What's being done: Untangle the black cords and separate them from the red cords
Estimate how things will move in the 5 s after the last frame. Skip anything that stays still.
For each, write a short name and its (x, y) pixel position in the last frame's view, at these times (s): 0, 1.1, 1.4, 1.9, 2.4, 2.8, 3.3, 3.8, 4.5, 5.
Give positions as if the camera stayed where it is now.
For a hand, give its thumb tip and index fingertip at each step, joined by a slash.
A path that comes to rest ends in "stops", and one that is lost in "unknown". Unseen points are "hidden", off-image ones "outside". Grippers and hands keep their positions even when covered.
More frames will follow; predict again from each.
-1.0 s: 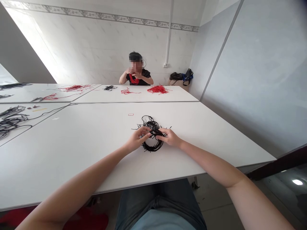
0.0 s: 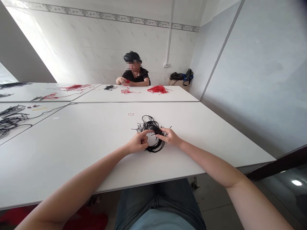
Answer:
left hand: (146, 144)/(154, 134) (152, 133)/(151, 133) (151, 134)/(151, 134) (151, 134)/(151, 133) (152, 134)/(151, 134) (149, 139)/(149, 140) (150, 142)/(151, 143) (152, 141)/(152, 133) (150, 148)/(154, 147) (151, 140)/(151, 141)
right hand: (156, 136)/(154, 134) (153, 141)/(159, 142) (153, 141)/(159, 143) (153, 141)/(160, 141) (153, 140)/(158, 142) (157, 133)/(158, 137) (155, 136)/(155, 137) (153, 142)/(152, 142) (158, 132)/(159, 135) (155, 142)/(153, 138)

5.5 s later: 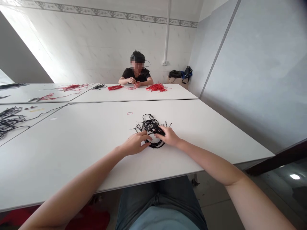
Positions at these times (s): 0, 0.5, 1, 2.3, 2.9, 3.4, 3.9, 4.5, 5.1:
bundle of black cords: (152, 130) (152, 130) (152, 131) (152, 130) (152, 129) (152, 129) (152, 127) (152, 105) (158, 100)
left hand: (150, 143)/(152, 142) (148, 143)/(150, 143) (147, 139)/(149, 139) (150, 142)/(152, 141) (148, 138)/(150, 140) (149, 145)/(150, 146) (150, 138)/(148, 139) (146, 78)/(150, 86) (145, 82)/(147, 81)
right hand: (154, 135)/(156, 134) (153, 138)/(155, 136) (153, 140)/(151, 136) (154, 139)/(153, 133) (153, 141)/(152, 134) (154, 140)/(153, 133) (154, 137)/(159, 129) (171, 66)/(149, 74) (177, 65)/(159, 75)

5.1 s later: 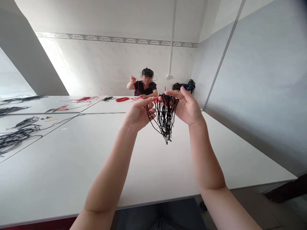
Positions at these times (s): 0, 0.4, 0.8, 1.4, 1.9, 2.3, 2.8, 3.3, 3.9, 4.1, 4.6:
bundle of black cords: (165, 116) (167, 117) (167, 118) (165, 124) (170, 122) (177, 118) (197, 113) (201, 111) (176, 119) (180, 120) (174, 120)
left hand: (153, 100)/(154, 98) (154, 101)/(161, 98) (157, 101)/(164, 100) (164, 104)/(162, 111) (162, 108)/(166, 105) (138, 92)/(146, 88) (108, 95)/(114, 86) (107, 98)/(108, 90) (165, 108)/(174, 110) (165, 108)/(174, 111) (157, 99)/(162, 100)
right hand: (182, 86)/(166, 94) (185, 87)/(169, 95) (182, 93)/(170, 101) (169, 107)/(166, 116) (180, 98)/(175, 112) (205, 83)/(199, 97) (219, 91)/(218, 90) (219, 91)/(215, 93) (192, 93)/(186, 102) (189, 92)/(179, 98) (182, 98)/(173, 105)

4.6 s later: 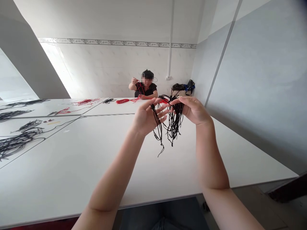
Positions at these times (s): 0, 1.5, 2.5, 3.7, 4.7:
bundle of black cords: (173, 119) (188, 117) (165, 124) (156, 117) (165, 122)
left hand: (156, 99)/(161, 100) (149, 103)/(153, 99) (159, 108)/(162, 113) (81, 87)/(101, 79) (161, 100)/(172, 108)
right hand: (180, 98)/(172, 104) (196, 92)/(195, 99) (171, 107)/(167, 115) (208, 95)/(210, 93) (177, 102)/(176, 98)

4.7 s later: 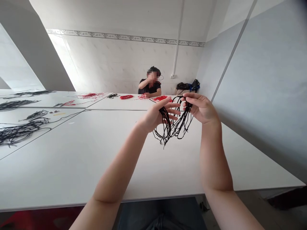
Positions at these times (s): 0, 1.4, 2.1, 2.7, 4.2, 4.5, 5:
bundle of black cords: (173, 120) (108, 113) (170, 123) (167, 121) (115, 112) (117, 115) (170, 125)
left hand: (170, 96)/(180, 106) (51, 82)/(71, 60) (165, 96)/(178, 101) (156, 91)/(165, 91) (78, 75)/(110, 71) (99, 79)/(117, 77) (175, 103)/(184, 107)
right hand: (187, 99)/(185, 96) (204, 94)/(201, 94) (191, 94)/(187, 95) (182, 95)/(177, 97) (207, 91)/(205, 95) (209, 94)/(207, 97) (198, 93)/(190, 103)

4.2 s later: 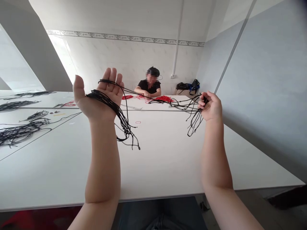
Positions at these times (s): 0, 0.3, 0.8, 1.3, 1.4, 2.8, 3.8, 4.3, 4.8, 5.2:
bundle of black cords: (115, 112) (117, 114) (170, 125) (169, 125) (168, 125) (154, 123) (158, 120) (128, 114) (144, 124) (165, 121)
left hand: (79, 75)/(110, 70) (99, 79)/(117, 77) (175, 103)/(184, 106) (173, 101)/(179, 99) (169, 99)/(171, 100) (150, 84)/(170, 92) (143, 78)/(165, 86) (108, 71)/(127, 66) (139, 88)/(151, 83) (175, 110)/(174, 108)
right hand: (207, 91)/(204, 94) (209, 94)/(207, 96) (197, 92)/(190, 103) (191, 100)/(184, 108) (191, 101)/(183, 108) (202, 98)/(198, 108) (188, 106)/(181, 108) (185, 104)/(178, 105) (202, 88)/(178, 90) (201, 90)/(171, 88)

